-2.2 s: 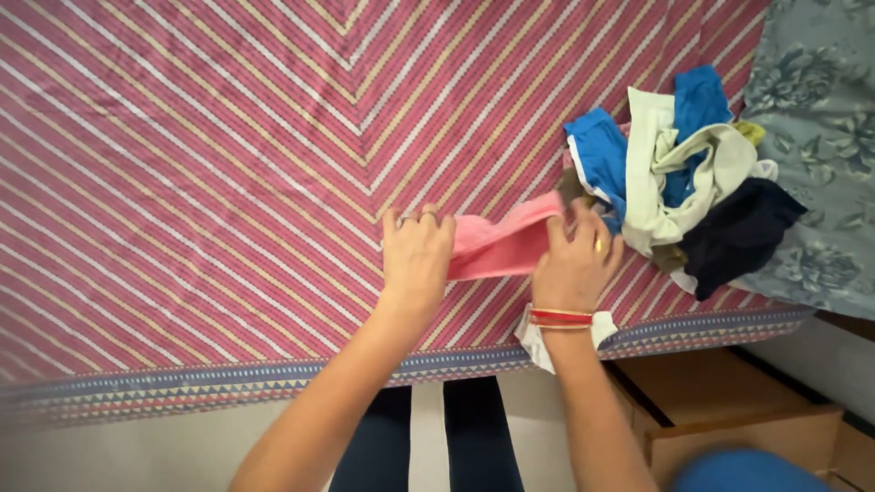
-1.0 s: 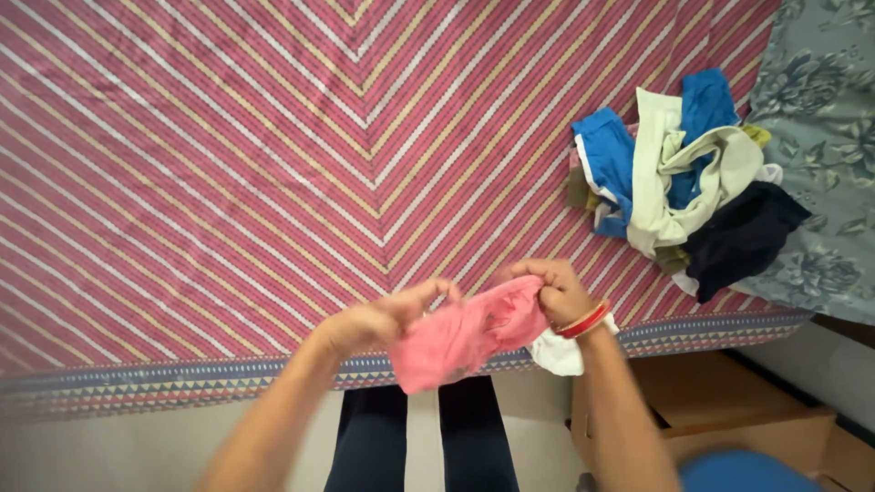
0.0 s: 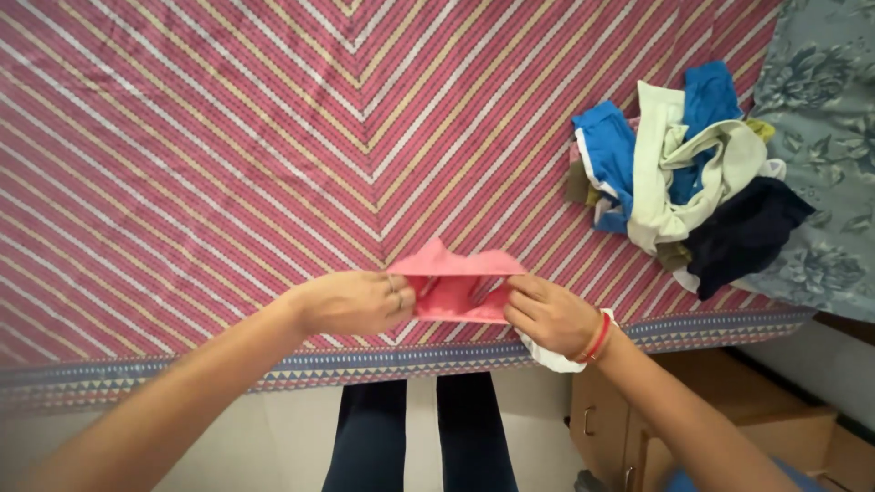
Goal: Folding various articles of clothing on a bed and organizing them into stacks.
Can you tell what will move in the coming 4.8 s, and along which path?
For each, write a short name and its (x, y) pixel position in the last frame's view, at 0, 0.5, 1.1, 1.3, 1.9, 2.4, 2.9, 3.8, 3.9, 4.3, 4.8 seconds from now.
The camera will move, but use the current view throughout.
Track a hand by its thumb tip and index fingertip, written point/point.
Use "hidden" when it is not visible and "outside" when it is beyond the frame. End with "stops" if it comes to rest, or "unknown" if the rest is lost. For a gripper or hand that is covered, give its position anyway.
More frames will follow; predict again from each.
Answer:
pink underwear: (459, 283) (453, 257) (460, 250) (463, 247) (458, 247) (466, 249) (457, 258) (548, 392) (550, 361) (570, 340) (565, 344)
left hand: (392, 306)/(406, 295) (387, 228)/(409, 197) (433, 279)/(443, 236) (443, 265)/(445, 244) (478, 283)/(483, 235) (482, 286)/(492, 242) (453, 236)/(444, 206) (527, 370)/(524, 369) (535, 345)/(527, 334) (564, 351)/(577, 320) (624, 290)/(617, 269)
right hand: (518, 323)/(514, 311) (508, 241)/(512, 214) (494, 273)/(519, 247) (513, 281)/(519, 275) (498, 266)/(497, 267) (534, 277)/(537, 280) (461, 290)/(460, 296) (596, 398)/(601, 382) (595, 365)/(606, 351) (580, 356)/(616, 336) (692, 274)/(730, 266)

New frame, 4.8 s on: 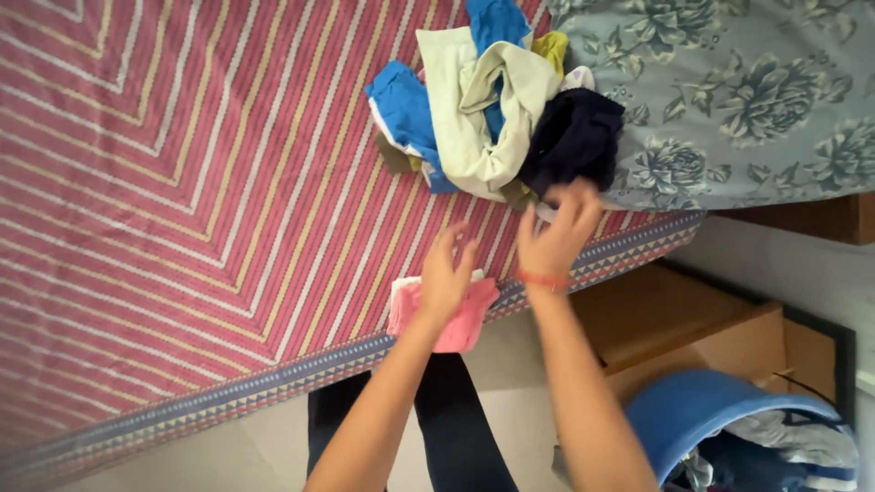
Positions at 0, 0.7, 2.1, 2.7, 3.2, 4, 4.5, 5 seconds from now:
cream pants: (479, 116) (488, 110) (350, 186) (249, 225) (104, 192) (199, 260) (182, 235) (214, 234)
blue pants: (405, 112) (405, 112) (409, 118) (529, 126) stops
dark navy garment: (574, 139) (548, 225) (550, 233) stops
left hand: (474, 242)/(465, 223) (511, 223)/(515, 169) (323, 217)/(316, 197) (207, 273)/(204, 232) (40, 256)/outside (60, 230)/(52, 221) (81, 255)/(37, 238) (178, 191)/(184, 174)
right hand: (529, 206)/(556, 187) (559, 245)/(574, 243) (457, 161)/(468, 131) (267, 209)/(265, 200) (163, 168)/(148, 117) (240, 206)/(240, 185) (283, 235)/(283, 204) (294, 229)/(301, 224)

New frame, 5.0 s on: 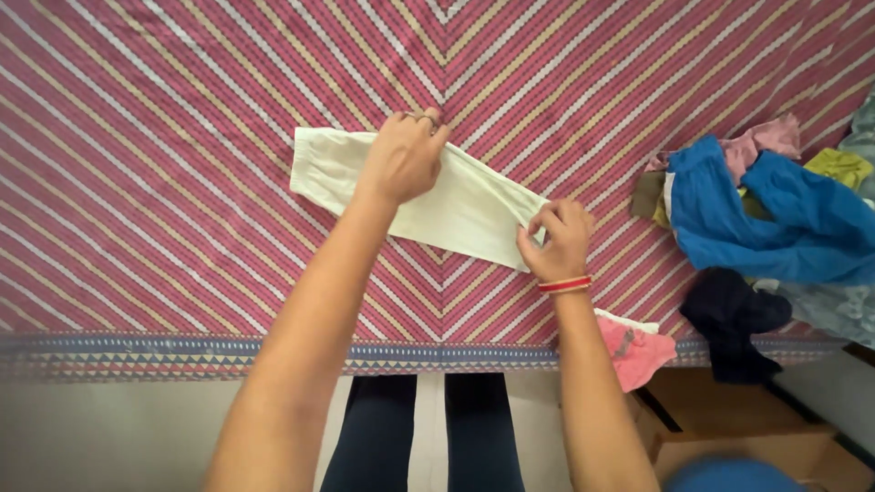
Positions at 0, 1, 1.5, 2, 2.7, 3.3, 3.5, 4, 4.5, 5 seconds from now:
cream pants: (440, 202) (427, 191) (373, 166) (376, 165) (368, 174) stops
blue pants: (766, 225) (766, 225) (766, 225) (766, 225) (766, 225) (721, 211) (707, 222) (602, 241) (646, 241) (692, 246)
left hand: (434, 150)/(444, 133) (402, 220)/(366, 154) (305, 182)/(332, 166) (320, 191)/(337, 165) (547, 239)/(550, 187) (701, 302)/(707, 281) (641, 255)/(677, 247) (530, 260)/(560, 232) (630, 291)/(637, 236) (617, 282)/(652, 239)
right hand: (522, 230)/(538, 230) (523, 219)/(552, 213) (344, 215)/(350, 189) (383, 212)/(403, 165) (605, 238)/(625, 212) (801, 252)/(814, 250) (726, 314)/(732, 305) (666, 279)/(692, 245) (735, 318)/(744, 272) (777, 300)/(805, 232)

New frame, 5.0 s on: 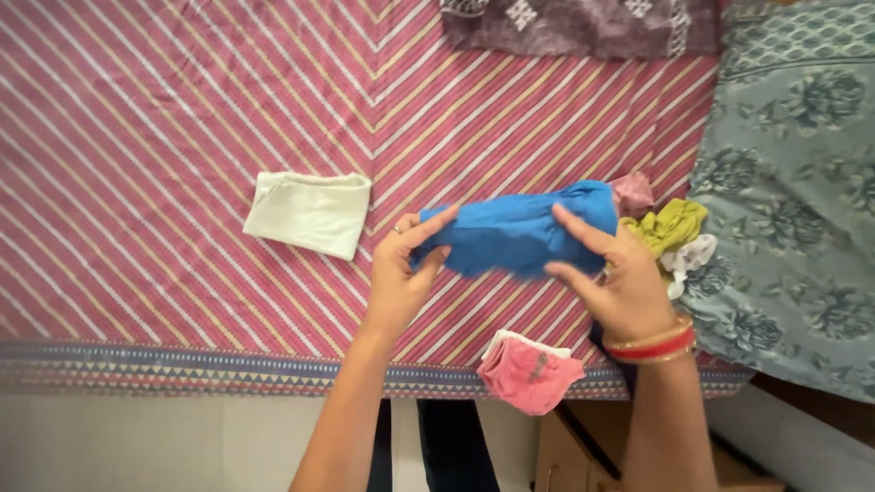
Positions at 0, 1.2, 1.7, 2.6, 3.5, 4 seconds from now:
blue pants: (517, 232) (446, 243) (446, 244) (461, 226) (467, 226) (400, 236)
left hand: (451, 249)/(460, 209) (370, 301)/(364, 295) (396, 324)/(383, 313) (433, 275)/(441, 279) (448, 254)/(444, 251) (354, 239)/(354, 229)
right hand: (557, 256)/(558, 203) (488, 261)/(489, 248) (484, 230)/(489, 205) (431, 284)/(446, 251) (489, 215)/(521, 200) (423, 243)/(433, 227)

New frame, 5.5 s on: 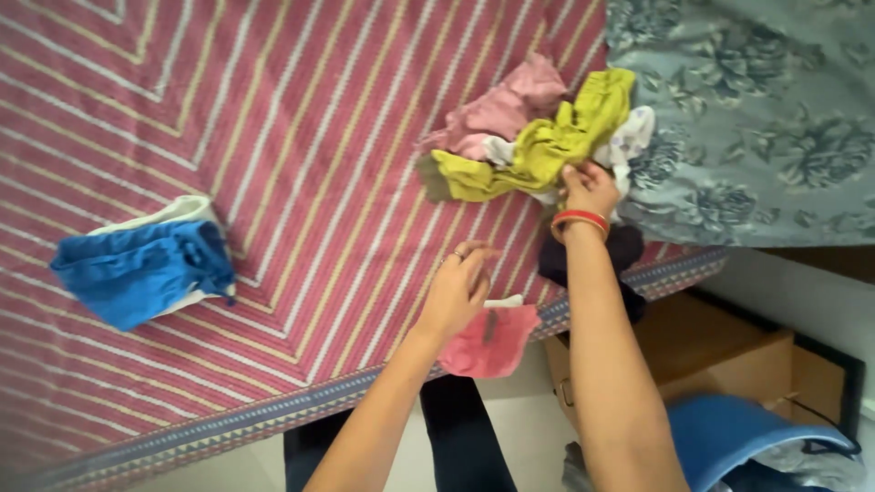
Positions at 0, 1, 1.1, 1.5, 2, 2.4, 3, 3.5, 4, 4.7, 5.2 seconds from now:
pink underwear: (489, 342) (489, 342) (489, 342) (489, 342) (489, 342) (489, 342) (489, 342) (489, 342) (480, 341) (393, 349) (163, 356)
white underwear: (503, 301) (503, 301) (503, 301) (503, 301) (503, 301) (503, 301) (503, 301) (503, 301) (487, 320) (332, 351) (39, 370)
dark navy garment: (615, 257) (615, 257) (615, 257) (615, 257) (615, 257) (615, 257) (573, 273) (561, 189) stops
mustard yellow pants: (554, 144) (599, 150) (607, 152) (624, 160) (808, 227) (740, 215) (524, 108) stops
white patterned garment: (626, 144) (523, 137) (519, 144) (574, 181) (651, 233) (721, 280) (577, 150) stops
left hand: (481, 276)/(495, 254) (560, 234)/(546, 209) (584, 215)/(561, 177) (637, 175)/(625, 162) (840, 304)/(843, 302) (717, 255)/(689, 194) (486, 245)/(467, 221) (509, 267)/(503, 242) (436, 310)/(406, 294) (357, 356)/(354, 324) (85, 391)/(91, 373)
right hand: (573, 164)/(584, 159) (640, 184)/(625, 154) (647, 186)/(631, 156) (654, 195)/(631, 167) (818, 324)/(828, 305) (697, 295)/(670, 280) (596, 274)/(615, 275) (574, 272)/(595, 224) (497, 328)/(543, 286) (416, 329)/(413, 304) (237, 324)/(238, 310)

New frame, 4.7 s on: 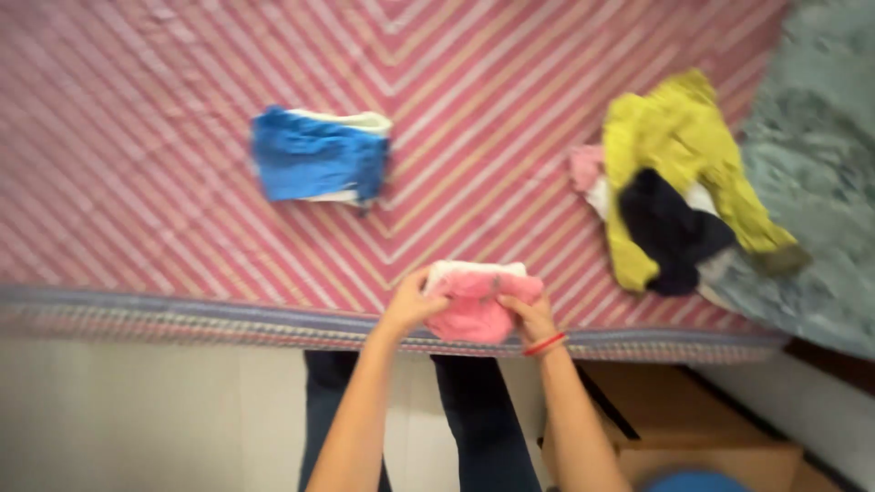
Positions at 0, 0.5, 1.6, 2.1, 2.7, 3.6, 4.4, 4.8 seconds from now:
pink underwear: (479, 306) (251, 237) outside outside outside outside hidden hidden
white underwear: (476, 268) (187, 194) outside outside hidden hidden hidden hidden
cream pants: (355, 122) (355, 122) (167, 100) outside outside outside hidden hidden
blue pants: (317, 159) (317, 159) (176, 96) outside outside outside hidden hidden
left hand: (446, 300)/(450, 273) (201, 237)/(200, 228) outside outside outside outside outside (16, 69)/(42, 53)
right hand: (500, 298)/(503, 277) (331, 240)/(334, 230) (180, 124)/(205, 98) outside outside outside outside (153, 62)/(165, 56)

